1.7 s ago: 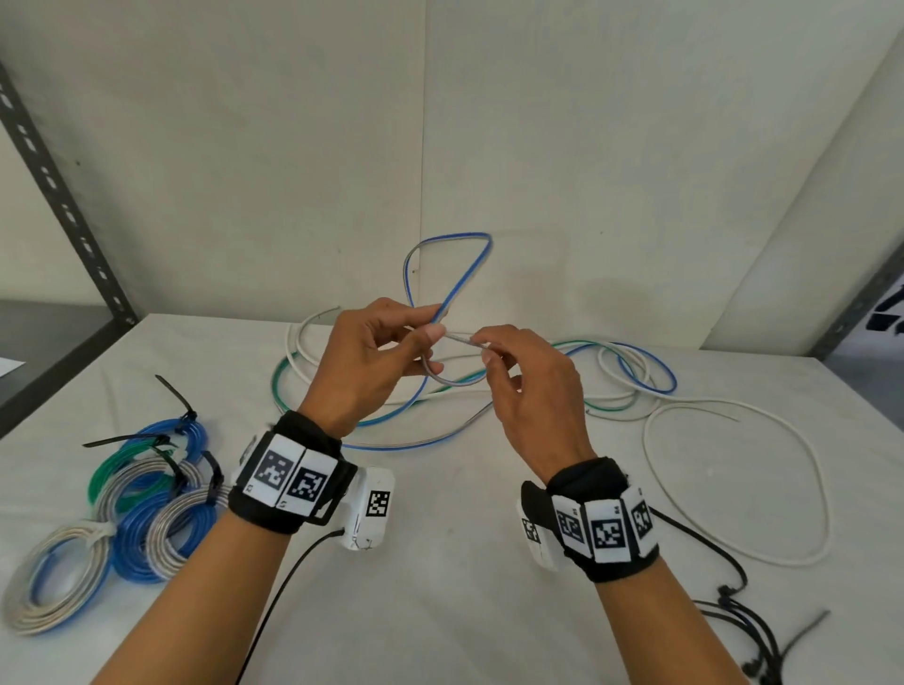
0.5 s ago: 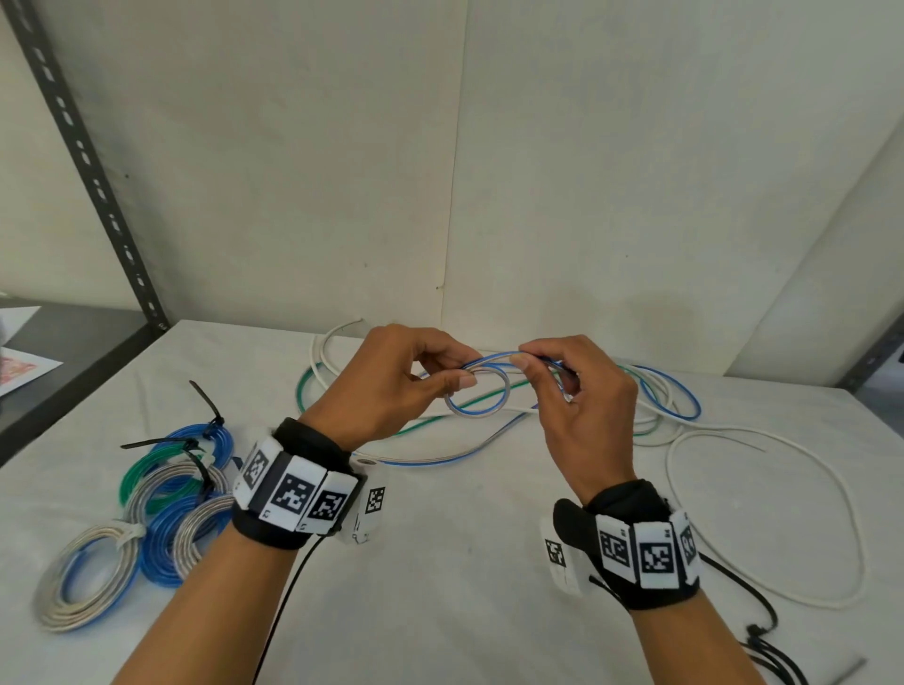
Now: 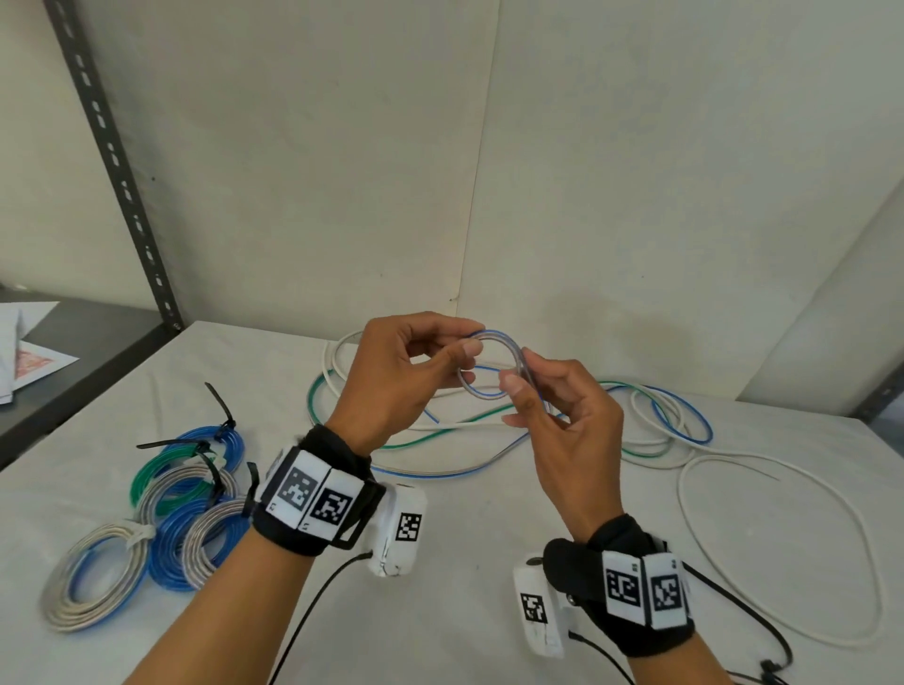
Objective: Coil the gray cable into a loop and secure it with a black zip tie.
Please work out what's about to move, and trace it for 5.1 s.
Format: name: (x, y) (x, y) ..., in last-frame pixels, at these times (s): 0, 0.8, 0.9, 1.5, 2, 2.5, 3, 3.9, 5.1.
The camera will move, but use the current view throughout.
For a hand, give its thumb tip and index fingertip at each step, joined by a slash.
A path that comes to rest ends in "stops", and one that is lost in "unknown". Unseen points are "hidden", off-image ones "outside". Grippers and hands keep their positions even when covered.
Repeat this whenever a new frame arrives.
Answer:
gray cable with blue stripe: (493, 366) (497, 372) (500, 359) (505, 402) (499, 356) (517, 339) (523, 361) (503, 367) (503, 395)
left hand: (472, 344)/(473, 332) (485, 363)/(486, 355) (481, 345)/(481, 336) (498, 405)/(504, 390) (464, 338)/(469, 333) (486, 333)/(494, 329) (510, 374)/(507, 371) (481, 347)/(480, 350) (489, 389)/(485, 378)
right hand: (520, 378)/(522, 365) (542, 376)/(536, 357) (558, 362)/(562, 358) (524, 396)/(518, 391) (568, 360)/(567, 364) (555, 360)/(558, 361) (565, 359)/(568, 352) (556, 371)/(561, 373) (565, 387)/(564, 381)

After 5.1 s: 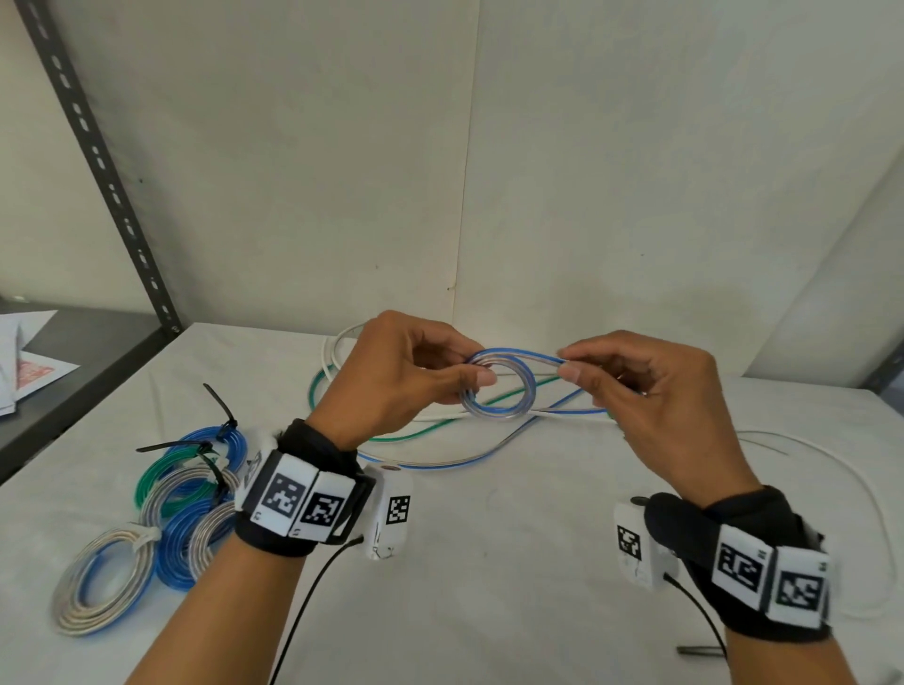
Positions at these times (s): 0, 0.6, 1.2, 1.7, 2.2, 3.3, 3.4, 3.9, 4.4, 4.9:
gray cable with blue stripe: (501, 381) (498, 362) (527, 334) (503, 389) (519, 375) (520, 367) (521, 363) (528, 349) (529, 389) (494, 333)
left hand: (487, 376)/(483, 365) (479, 347)/(478, 336) (500, 337)/(505, 328) (495, 332)/(498, 357) (496, 370)/(511, 364) (491, 375)/(498, 359) (490, 366)/(499, 354) (499, 366)/(502, 338) (505, 381)/(507, 366) (463, 323)/(465, 311)
right hand: (564, 370)/(563, 364) (571, 350)/(559, 347) (563, 333)/(572, 312) (512, 374)/(508, 350) (544, 363)/(542, 337) (561, 351)/(558, 336) (564, 346)/(562, 331) (578, 333)/(576, 323) (622, 318)/(618, 312) (553, 356)/(553, 362)

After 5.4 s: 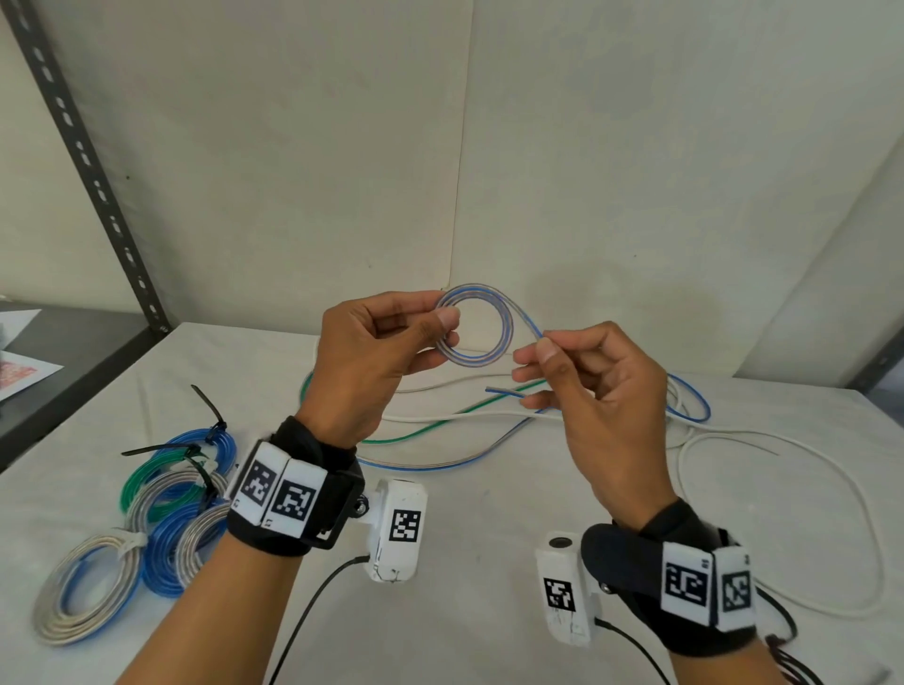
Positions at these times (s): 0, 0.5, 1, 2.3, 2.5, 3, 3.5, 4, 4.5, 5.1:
gray cable with blue stripe: (476, 326) (508, 330) (491, 428) (474, 345) (487, 369) (484, 380) (482, 357) (489, 359) (495, 402) (460, 355)
left hand: (452, 314)/(448, 301) (475, 329)/(476, 313) (511, 355)/(483, 412) (428, 299)/(445, 342) (457, 312)/(472, 359) (476, 310)/(469, 358) (462, 298)/(457, 347) (461, 301)/(464, 344) (479, 335)/(481, 386) (424, 296)/(423, 339)
right hand: (550, 345)/(549, 350) (539, 351)/(554, 358) (501, 409)/(513, 409) (501, 362)/(516, 368) (520, 369)/(534, 367) (534, 360)/(526, 359) (515, 356)/(516, 347) (524, 356)/(519, 338) (519, 382)/(511, 359) (530, 354)/(528, 354)

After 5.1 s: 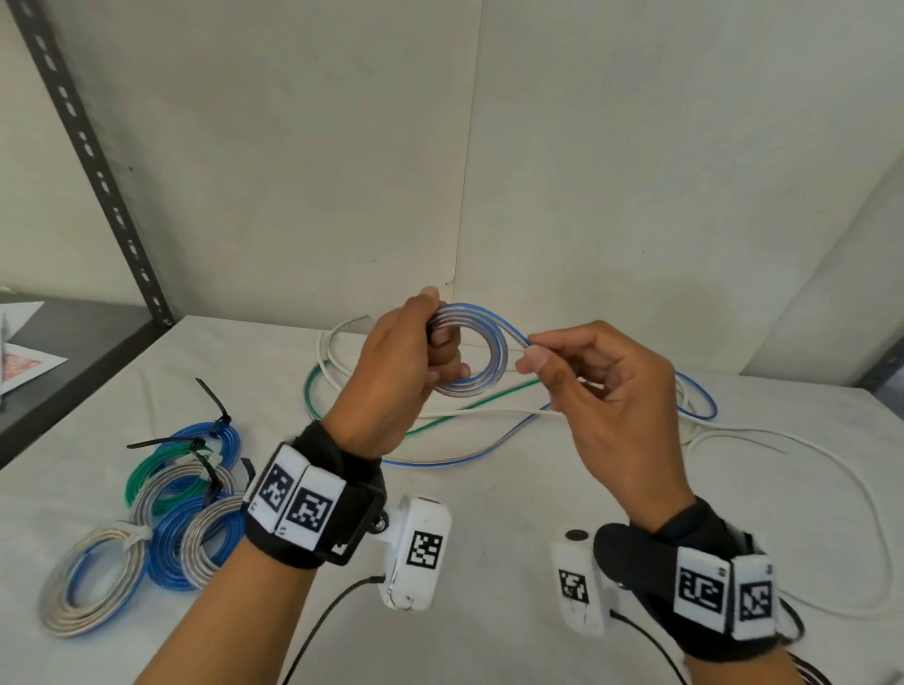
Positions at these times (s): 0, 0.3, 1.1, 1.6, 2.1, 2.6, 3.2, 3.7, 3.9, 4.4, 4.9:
gray cable with blue stripe: (469, 350) (481, 346) (492, 388) (478, 352) (500, 421) (468, 366) (482, 346) (484, 372) (487, 386) (479, 363) (479, 381)
left hand: (432, 290)/(431, 334) (439, 295)/(443, 339) (472, 319)/(464, 370) (440, 298)/(448, 340) (503, 342)/(493, 413) (443, 304)/(435, 343) (434, 283)/(449, 336) (476, 358)/(483, 352) (484, 369)/(491, 368) (469, 344)/(475, 337) (470, 362)/(490, 361)
right hand: (540, 350)/(538, 349) (517, 359)/(530, 357) (530, 373)/(523, 359) (523, 357)/(526, 355) (517, 398)/(514, 389) (535, 364)/(530, 356) (522, 358)/(530, 347) (550, 354)/(548, 345) (572, 340)/(575, 335) (527, 368)/(543, 375) (524, 382)/(512, 366)

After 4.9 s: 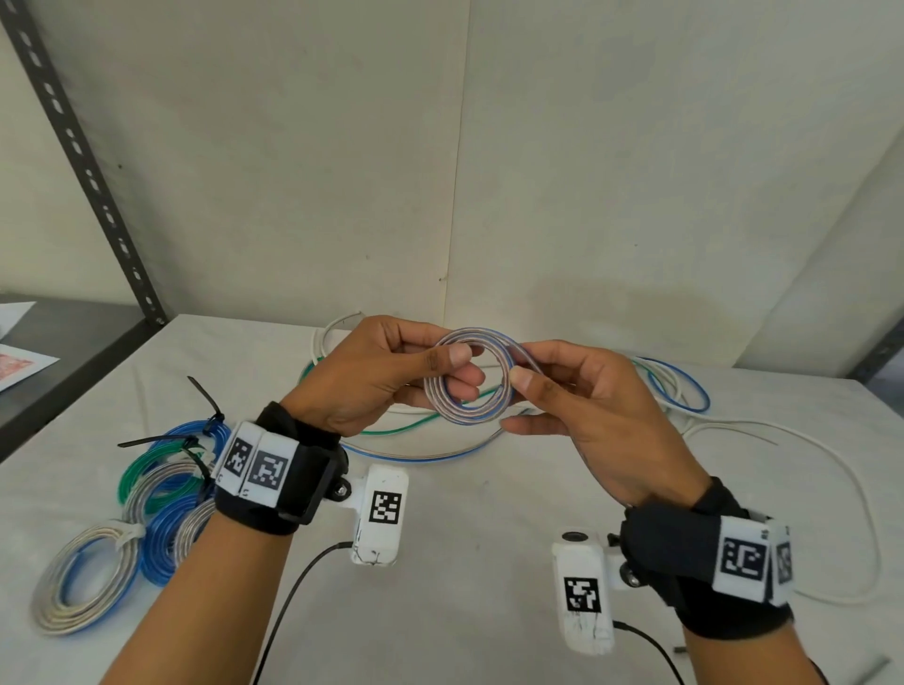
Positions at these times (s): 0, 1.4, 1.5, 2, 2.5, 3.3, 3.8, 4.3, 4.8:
gray cable with blue stripe: (470, 376) (510, 347) (515, 341) (510, 330) (501, 321) (496, 399) (496, 365) (497, 336) (492, 402)
left hand: (461, 357)/(480, 355) (484, 355)/(496, 337) (484, 347)/(497, 336) (479, 342)/(487, 326) (468, 327)/(478, 315) (502, 335)/(498, 400) (475, 359)/(488, 341) (472, 327)/(484, 314) (487, 340)/(502, 367)
right hand: (515, 376)/(503, 360) (547, 347)/(566, 341) (553, 343)/(571, 338) (560, 338)/(563, 342) (553, 337)/(556, 335) (515, 385)/(519, 379) (544, 363)/(545, 344) (531, 348)/(541, 323) (515, 386)/(506, 361)

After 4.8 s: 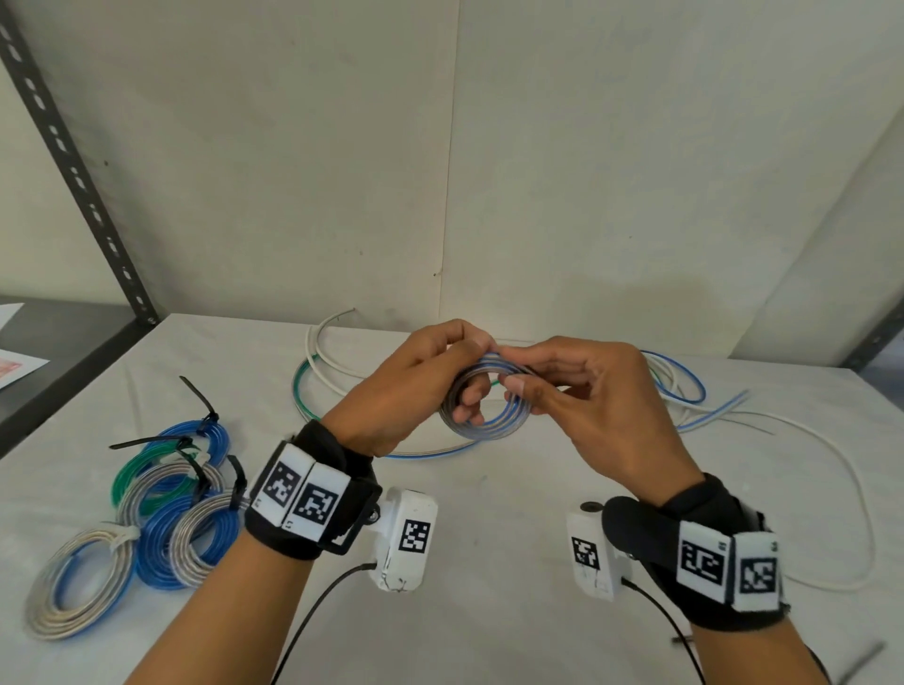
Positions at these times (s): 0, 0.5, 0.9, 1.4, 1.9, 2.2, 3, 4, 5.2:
gray cable with blue stripe: (487, 397) (502, 368) (485, 333) (496, 312) (507, 326) (481, 411) (439, 352) (472, 383) (459, 358)
left hand: (482, 335)/(497, 361) (481, 358)/(499, 345) (455, 321)/(472, 310) (468, 309)/(481, 289) (485, 316)/(499, 308) (484, 334)/(494, 382) (411, 285)/(395, 317) (454, 324)/(461, 340) (424, 315)/(415, 336)
right hand: (510, 380)/(501, 355) (531, 358)/(531, 330) (540, 338)/(542, 336) (537, 338)/(544, 340) (543, 336)/(555, 332) (507, 395)/(511, 386) (481, 372)/(486, 368) (512, 359)/(510, 352) (503, 358)/(505, 348)

